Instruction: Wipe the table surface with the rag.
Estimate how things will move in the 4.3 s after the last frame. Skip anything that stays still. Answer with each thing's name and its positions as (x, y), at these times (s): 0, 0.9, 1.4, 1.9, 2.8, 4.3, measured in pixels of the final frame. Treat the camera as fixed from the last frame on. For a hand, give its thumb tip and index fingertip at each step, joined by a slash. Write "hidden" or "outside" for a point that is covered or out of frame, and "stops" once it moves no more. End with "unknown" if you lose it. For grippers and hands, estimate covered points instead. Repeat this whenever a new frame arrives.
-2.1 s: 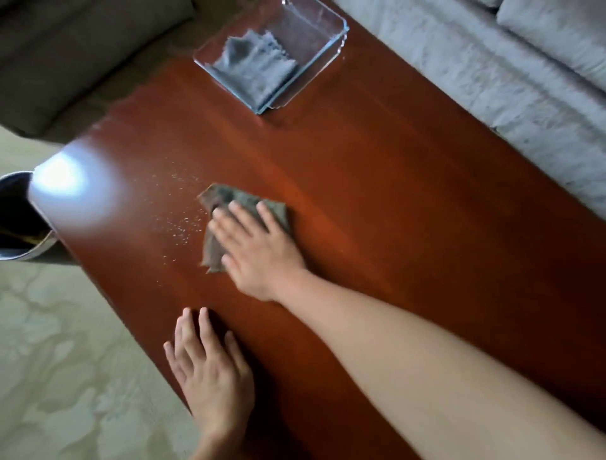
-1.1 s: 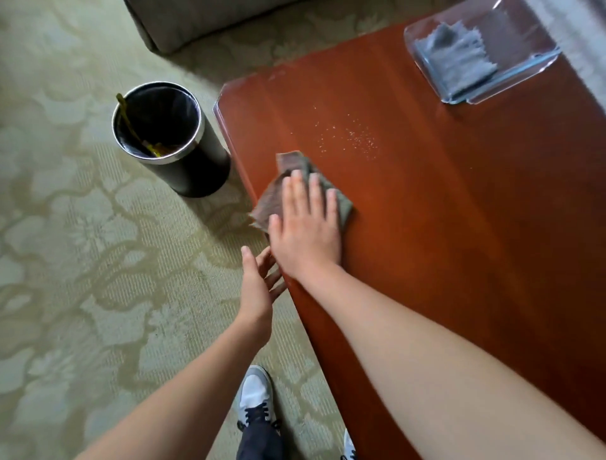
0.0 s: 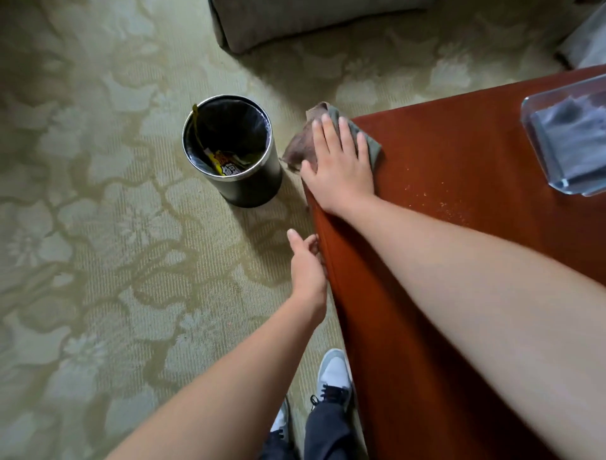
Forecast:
green-brown rag: (329, 147) (342, 135) (328, 169) (329, 131) (387, 283) (471, 181)
left hand: (287, 229)/(321, 235) (313, 231)/(316, 239) (313, 232)/(320, 242) (313, 233)/(323, 246) (300, 184)/(303, 195) (306, 183)/(305, 202)
right hand: (306, 162)/(320, 122) (323, 148)/(317, 128) (324, 199)/(308, 189) (326, 131)/(317, 118) (379, 308)/(363, 273) (443, 173)/(483, 163)

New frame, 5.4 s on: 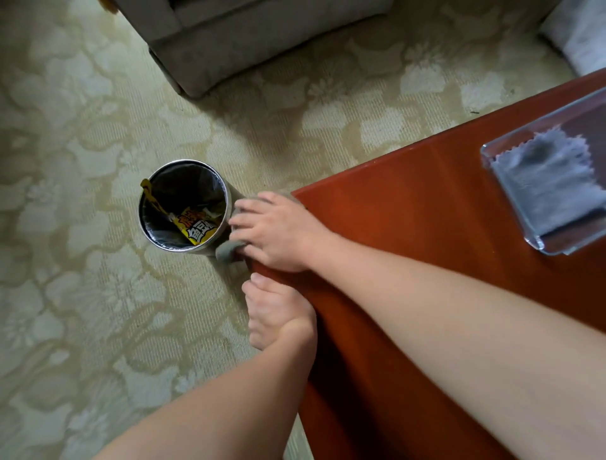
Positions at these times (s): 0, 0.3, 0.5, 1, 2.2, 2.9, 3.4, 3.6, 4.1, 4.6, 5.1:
green-brown rag: (256, 230) (365, 167) (368, 265) outside outside (498, 394) outside (454, 309) (547, 387) (321, 348) (301, 292)
left hand: (252, 276)/(259, 287) (251, 276)/(257, 285) (262, 272)/(241, 263) (386, 446)/(363, 400) (459, 444)/(441, 405) (453, 425)/(437, 380) (451, 419)/(430, 377) (448, 418)/(428, 379) (311, 298)/(286, 267) (268, 210)/(257, 201) (233, 182)/(256, 196)
right hand: (249, 247)/(246, 239) (342, 187)/(349, 162) (340, 302)/(341, 259) outside outside (480, 442)/(493, 382) (583, 344)/outside (433, 347)/(444, 293) (500, 393)/(547, 370) (288, 382)/(318, 332) (267, 315)/(298, 273)

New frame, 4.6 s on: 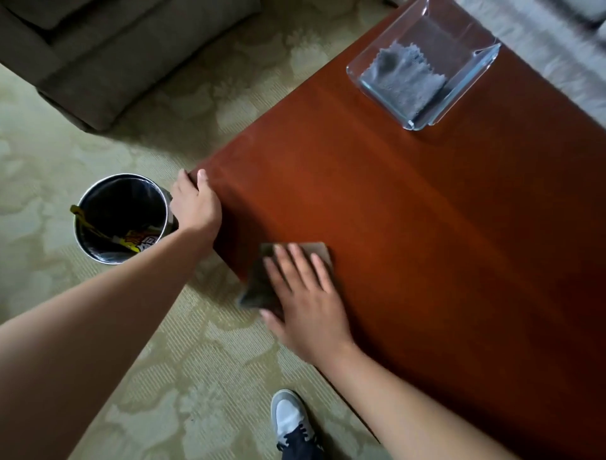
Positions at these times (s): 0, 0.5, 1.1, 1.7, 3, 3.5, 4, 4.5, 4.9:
green-brown rag: (286, 275) (251, 235) (336, 122) (330, 131) (236, 164) (344, 162) (359, 165) stops
gray rag with zigzag edges: (403, 82) (403, 82) (403, 82) (403, 82) (403, 82) (403, 82) (403, 82) (496, 186) (499, 194)
clear plastic container: (424, 64) (424, 64) (424, 64) (424, 64) (424, 64) (424, 64) (425, 64) (522, 173) (526, 181)
left hand: (197, 173)/(187, 176) (156, 159)/(185, 173) (264, 118)/(255, 122) (276, 115)/(263, 123) (263, 79)/(269, 105) (338, 82)/(322, 68) (361, 66)/(362, 70) (440, 166)/(446, 162) (455, 174)/(450, 169)
right hand: (266, 309)/(275, 258) (228, 264)/(243, 219) (320, 144)/(339, 114) (305, 149)/(323, 119) (204, 182)/(229, 150) (319, 168)/(351, 151) (427, 112)/(448, 112) (502, 232)/(529, 228) (517, 229)/(551, 239)

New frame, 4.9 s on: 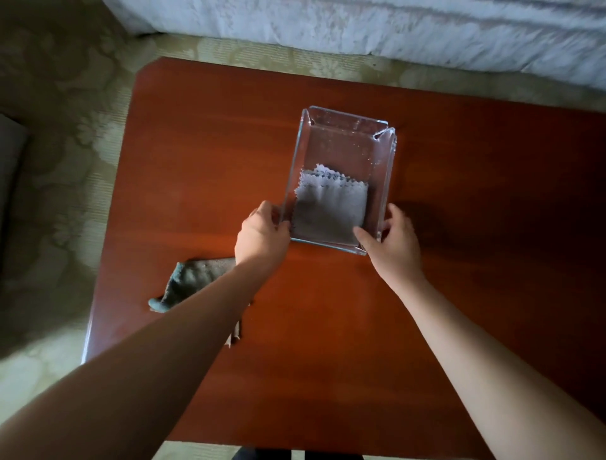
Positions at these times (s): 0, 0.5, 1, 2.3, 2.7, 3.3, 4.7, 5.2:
green-brown rag: (201, 289) (192, 292) (145, 174) (132, 114) (114, 201) (152, 78) (206, 141) (187, 240)
left hand: (283, 221)/(278, 216) (88, 256)/(87, 253) (67, 175)/(89, 186) (79, 243)/(110, 247) (84, 252)/(114, 256) (86, 237)/(114, 255) (139, 147)/(131, 129) (147, 152)/(134, 130)
right hand: (358, 225)/(388, 207) (189, 318)/(188, 284) (147, 202)/(136, 168) (142, 136)/(134, 127) (126, 219)/(113, 212) (147, 87)/(144, 60) (196, 163)/(206, 131) (170, 259)/(184, 225)

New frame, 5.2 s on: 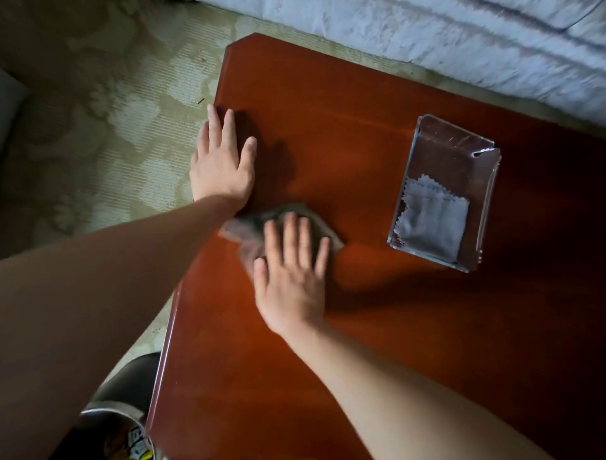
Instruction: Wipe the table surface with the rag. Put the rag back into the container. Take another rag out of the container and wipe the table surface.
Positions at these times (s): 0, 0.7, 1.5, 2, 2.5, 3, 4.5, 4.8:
green-brown rag: (282, 242) (333, 339) (287, 344) (317, 270) (331, 273) (407, 240) (454, 157) (454, 157)
gray rag with zigzag edges: (432, 220) (432, 220) (432, 220) (432, 220) (432, 220) (432, 220) (441, 208) (350, 193)
left hand: (248, 139)/(226, 112) (271, 200)/(238, 161) (272, 204)/(238, 165) (281, 211)/(253, 180) (322, 250)/(309, 248) (407, 221)/(398, 220) (440, 204)/(425, 206) (347, 183)/(320, 160)
right hand: (260, 262)/(274, 225) (321, 370)/(323, 326) (277, 384)/(276, 337) (325, 285)/(328, 247) (351, 265)/(364, 257) (447, 235)/(448, 247) (468, 220)/(480, 227) (385, 197)/(402, 179)

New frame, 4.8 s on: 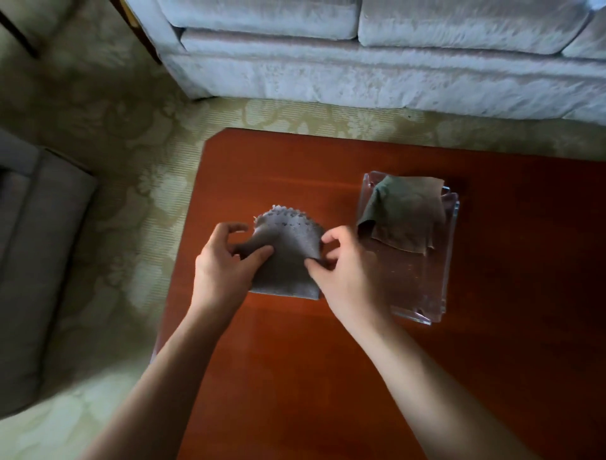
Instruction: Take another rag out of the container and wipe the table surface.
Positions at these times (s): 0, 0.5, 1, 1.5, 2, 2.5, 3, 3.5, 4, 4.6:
gray rag with zigzag edges: (284, 254) (255, 253) (327, 162) (230, 153) (325, 158) (220, 189) (282, 236) (216, 260) (302, 325) (196, 384)
left hand: (272, 249)/(250, 231) (187, 228)/(188, 232) (191, 174)/(196, 195) (188, 181)/(194, 198) (187, 182)/(196, 201) (170, 249)/(180, 255) (171, 247)/(179, 255) (155, 300)/(163, 316) (158, 298)/(167, 308) (167, 311)/(173, 310)
right hand: (307, 258)/(323, 240) (235, 270)/(244, 236) (305, 166)/(325, 146) (213, 163)/(214, 135) (304, 168)/(314, 144) (199, 207)/(203, 175) (256, 256)/(269, 224) (191, 284)/(200, 249) (270, 347)/(291, 311) (165, 419)/(175, 375)

